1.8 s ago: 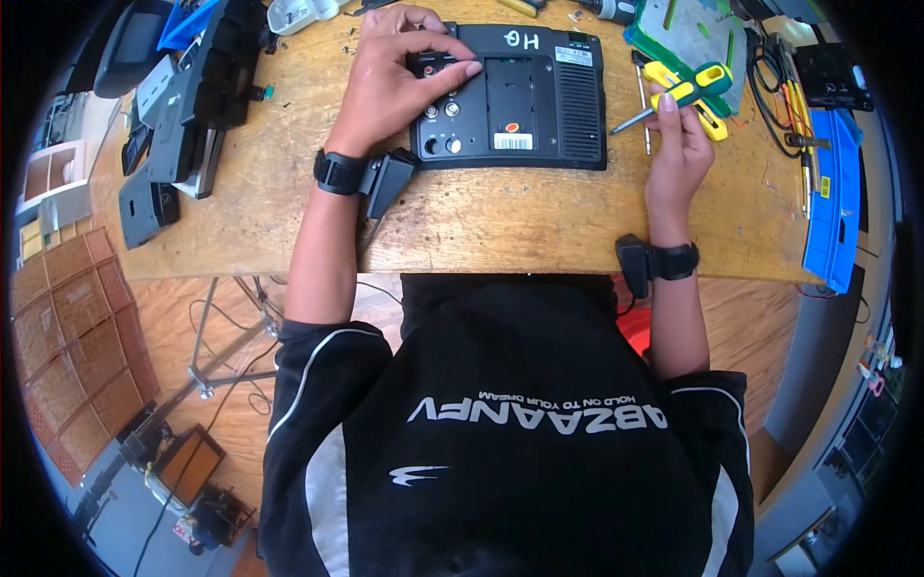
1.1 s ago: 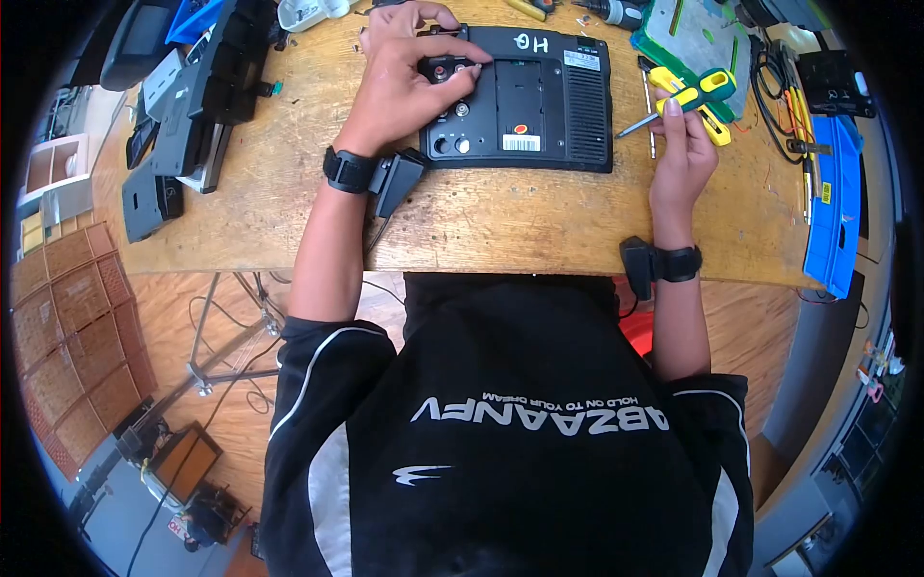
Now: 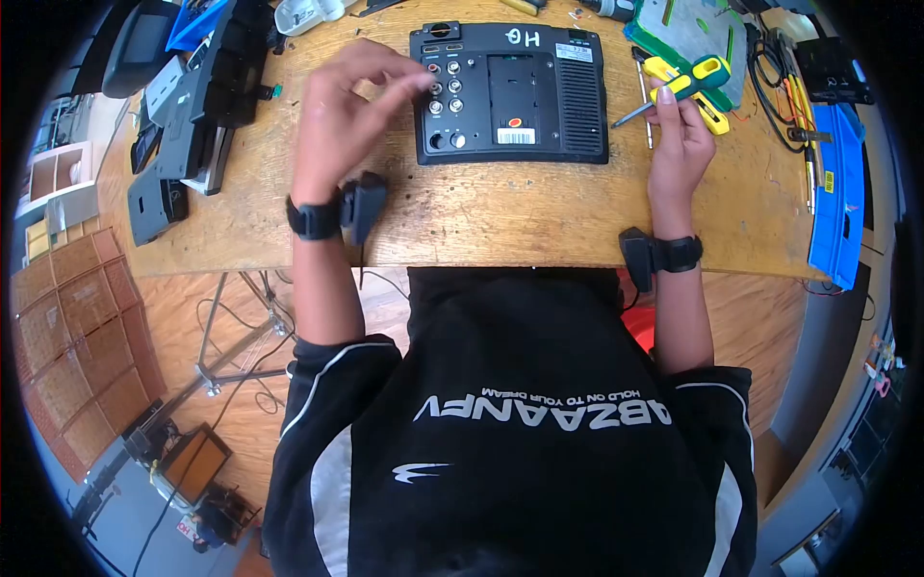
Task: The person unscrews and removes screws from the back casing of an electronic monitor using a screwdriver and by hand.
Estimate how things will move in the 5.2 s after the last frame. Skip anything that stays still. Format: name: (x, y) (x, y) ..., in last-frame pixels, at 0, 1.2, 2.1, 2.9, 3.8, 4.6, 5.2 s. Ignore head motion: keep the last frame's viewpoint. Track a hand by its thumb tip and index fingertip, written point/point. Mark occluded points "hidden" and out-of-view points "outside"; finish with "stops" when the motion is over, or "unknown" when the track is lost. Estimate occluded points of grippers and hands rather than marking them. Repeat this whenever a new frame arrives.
small screw: hidden hidden hidden hidden (517, 81) (542, 112) (559, 136)
left hand: (427, 81)/(420, 71) (467, 139)/(468, 129) (455, 137)/(456, 121) (360, 50)/(351, 46) (505, 83)/(515, 73) (558, 140)/(556, 125) (558, 140)/(557, 127)

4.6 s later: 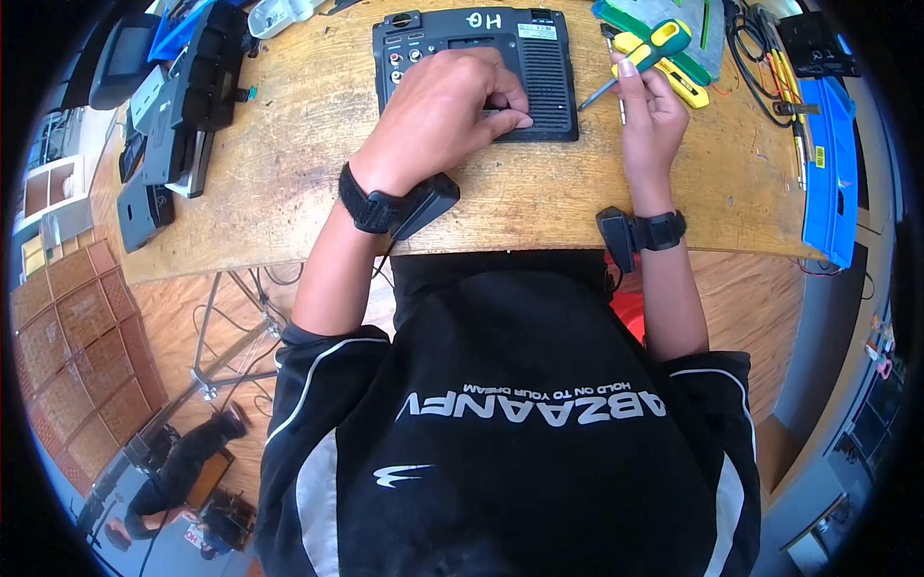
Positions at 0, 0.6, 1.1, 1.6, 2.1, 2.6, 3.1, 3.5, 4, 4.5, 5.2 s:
green and yellow screwdriver: (645, 55) (645, 55) (644, 56) (610, 53) (584, 58) (569, 75) (575, 66) (544, 62) (572, 68) (574, 56) (557, 51)
small screw: (501, 91) (521, 114) (519, 114) (518, 114) (518, 114) hidden hidden hidden hidden hidden hidden
left hand: (521, 118)/(517, 103) (520, 118)/(519, 104) (513, 117)/(518, 101) (512, 123)/(517, 101) (511, 126)/(510, 97) (507, 122)/(514, 95) (496, 118)/(515, 91) (516, 97)/(509, 88) (518, 105)/(510, 92) (525, 110)/(524, 87) (516, 103)/(519, 89)
right hand: (620, 64)/(610, 68) (619, 63)/(611, 66) (621, 65)/(611, 63) (576, 72)/(567, 49) (548, 86)/(543, 60) (526, 103)/(526, 77) (534, 95)/(539, 69) (518, 77)/(535, 48) (521, 80)/(542, 41) (546, 81)/(544, 48) (548, 94)/(543, 50)

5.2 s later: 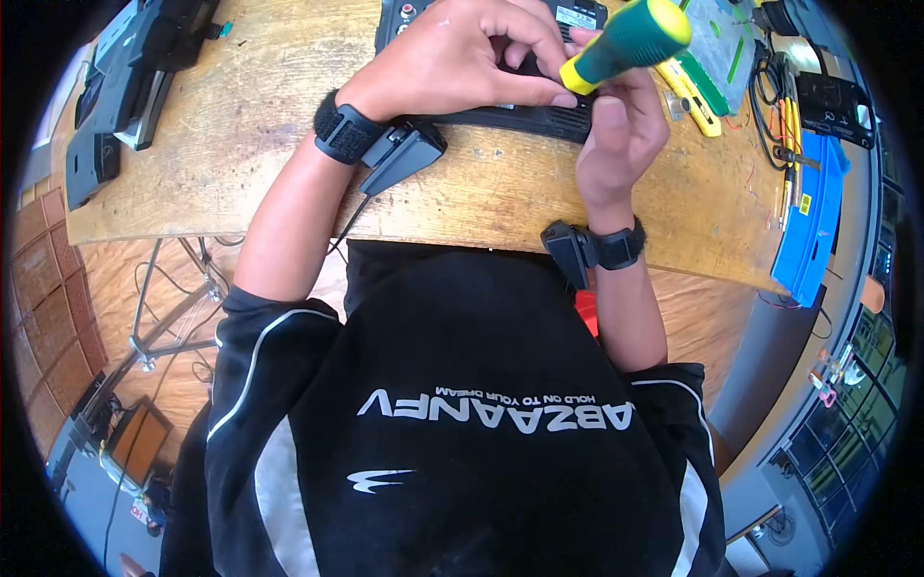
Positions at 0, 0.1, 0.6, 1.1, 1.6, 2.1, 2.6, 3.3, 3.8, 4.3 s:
green and yellow screwdriver: (614, 50) (618, 46) (630, 58) (624, 55) (633, 59) (617, 55) (632, 73) (675, 167) (665, 136) (635, 98)
left hand: (553, 93)/(559, 78) (554, 94)/(564, 81) (556, 98)/(566, 82) (556, 95)/(562, 80) (557, 99)/(562, 79) (559, 100)/(567, 81) (551, 101)/(558, 81) (546, 86)/(565, 75) (533, 77)/(559, 79) (545, 100)/(541, 78)
right hand: (593, 94)/(593, 44) (604, 100)/(590, 49) (607, 100)/(594, 50) (608, 95)/(593, 51) (618, 100)/(591, 46) (594, 95)/(583, 52) (582, 100)/(583, 56) (622, 98)/(585, 92) (603, 70)/(572, 118) (541, 61)/(543, 45)

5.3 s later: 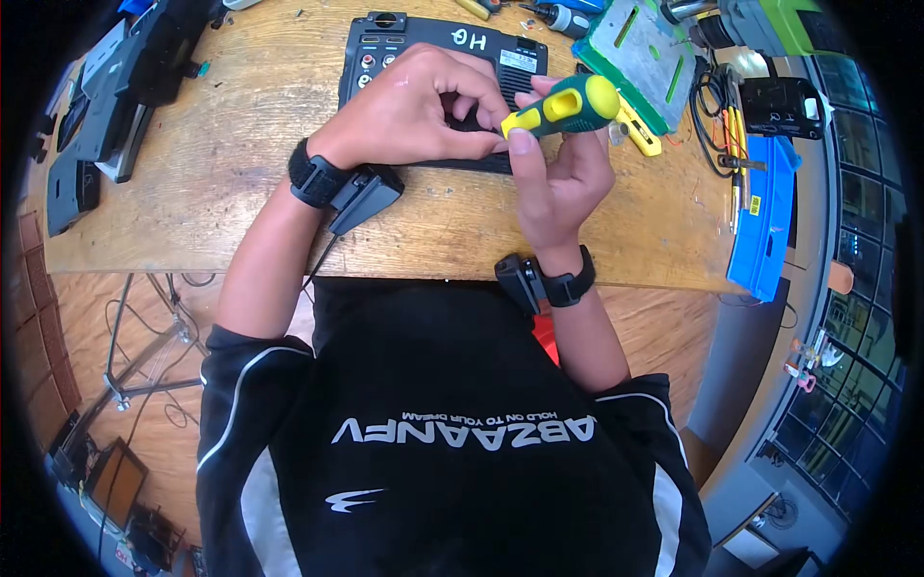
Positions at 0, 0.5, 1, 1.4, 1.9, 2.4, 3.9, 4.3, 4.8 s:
green and yellow screwdriver: (554, 111) (567, 112) (557, 106) (547, 106) (519, 98) (478, 40) (460, 66) (456, 75) (470, 87)
left hand: (496, 142)/(502, 125) (474, 114)/(488, 95) outside outside outside outside/(369, 33) (433, 38)/(392, 67) (426, 81)/(430, 75) (423, 144)/(422, 111)
right hand: (503, 134)/(523, 106) (522, 127)/(540, 95) (503, 126)/(516, 105) (492, 128)/(512, 104) (467, 122)/(484, 102) (433, 89)/(463, 64) (413, 116)/(451, 87) (411, 119)/(444, 83) (400, 136)/(452, 79)

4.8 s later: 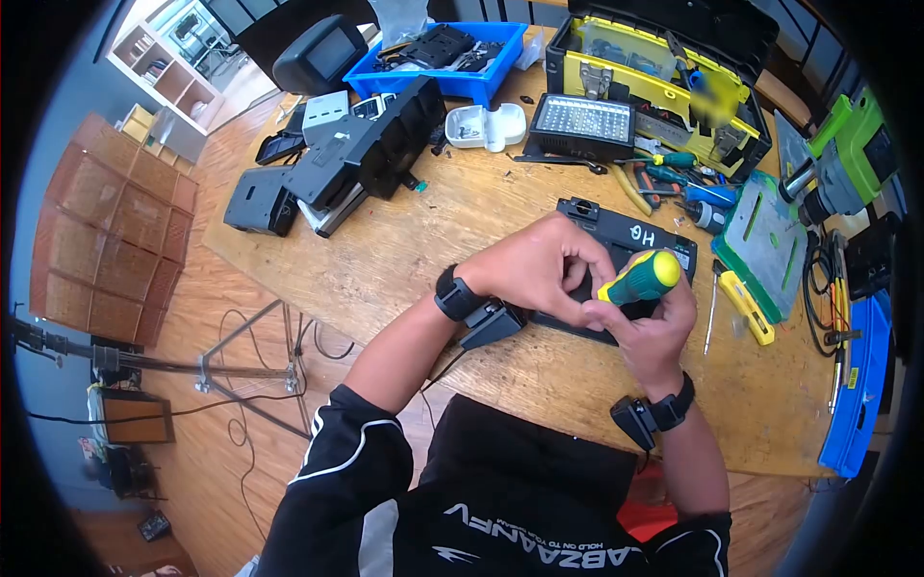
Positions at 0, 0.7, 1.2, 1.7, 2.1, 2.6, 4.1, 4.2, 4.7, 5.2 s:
green and yellow screwdriver: (635, 281) (616, 258) (622, 267) (623, 263) (623, 258) (622, 268) (635, 266) (636, 263) (598, 176) (604, 181)
left hand: (595, 320)/(599, 293) (590, 305)/(586, 282) (596, 306)/(603, 287) (593, 303)/(599, 282) (594, 306)/(614, 280) (590, 303)/(603, 281) (611, 307)/(622, 272) (608, 303)/(619, 268) (612, 227)/(606, 196) (614, 233)/(610, 199)
right hand: (580, 309)/(624, 272) (602, 295)/(613, 256) (599, 298)/(608, 260) (607, 291)/(615, 247) (607, 291)/(622, 248) (607, 297)/(621, 251) (610, 291)/(623, 256) (613, 292)/(626, 255) (671, 231)/(676, 214) (644, 239)/(661, 212)

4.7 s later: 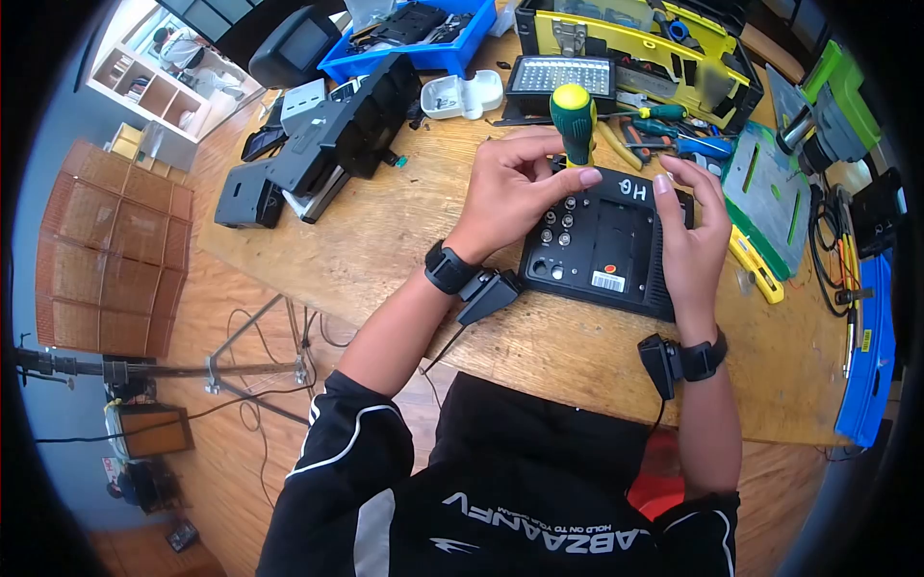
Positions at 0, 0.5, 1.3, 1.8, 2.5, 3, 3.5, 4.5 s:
green and yellow screwdriver: (575, 127) (582, 131) (598, 155) (599, 138) (598, 148) (606, 144) (610, 143) (582, 145)
left hand: (594, 179)/(586, 147) (597, 185)/(590, 151) (589, 205)/(590, 161) (594, 204)/(592, 163) (593, 203)/(588, 159) (592, 202)/(594, 163) (591, 204)/(593, 161) (596, 198)/(597, 163)
right hand: (660, 179)/(665, 162) (631, 191)/(649, 162) (619, 203)/(631, 175) (635, 221)/(634, 174) (631, 217)/(632, 169) (626, 222)/(625, 171) (625, 222)/(622, 175) (620, 225)/(616, 175)

